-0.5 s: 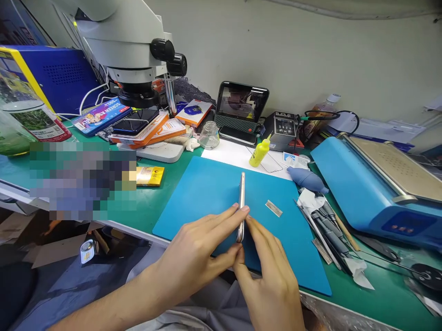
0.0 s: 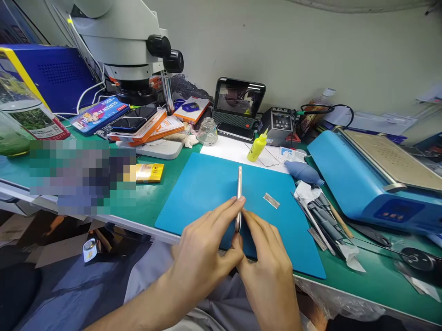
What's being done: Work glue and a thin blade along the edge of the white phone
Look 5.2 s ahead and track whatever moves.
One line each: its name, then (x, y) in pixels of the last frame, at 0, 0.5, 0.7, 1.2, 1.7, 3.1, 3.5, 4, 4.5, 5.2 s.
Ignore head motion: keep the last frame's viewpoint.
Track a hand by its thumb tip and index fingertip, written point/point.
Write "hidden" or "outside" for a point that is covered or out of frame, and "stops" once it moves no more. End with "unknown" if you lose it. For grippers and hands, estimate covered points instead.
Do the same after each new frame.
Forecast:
white smartphone: (239, 198) (238, 197) (239, 198) (239, 197) (239, 197) (235, 201) (233, 203) (227, 208) (226, 207) (226, 183)
left hand: (230, 231)/(246, 199) (231, 231)/(244, 199) (231, 230)/(244, 199) (230, 232)/(244, 199) (230, 232)/(245, 198) (229, 225)/(228, 192) (218, 222)/(223, 207) (192, 226)/(210, 217) (184, 224)/(212, 209) (217, 148)/(224, 149)
right hand: (243, 231)/(241, 212) (243, 232)/(241, 213) (245, 232)/(241, 212) (242, 229)/(241, 210) (241, 228)/(241, 209) (262, 235)/(251, 215) (252, 231)/(254, 210) (247, 231)/(253, 206) (242, 222)/(253, 201) (278, 200)/(281, 196)

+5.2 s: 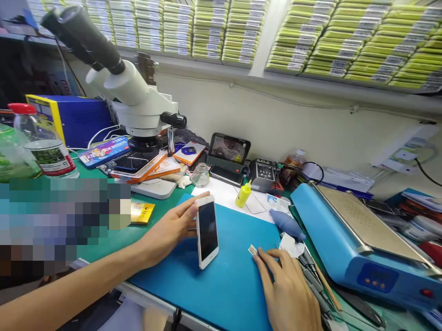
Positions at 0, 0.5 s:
white smartphone: (207, 232) (212, 267)
left hand: (201, 199)/(210, 195) (223, 294)/(231, 252)

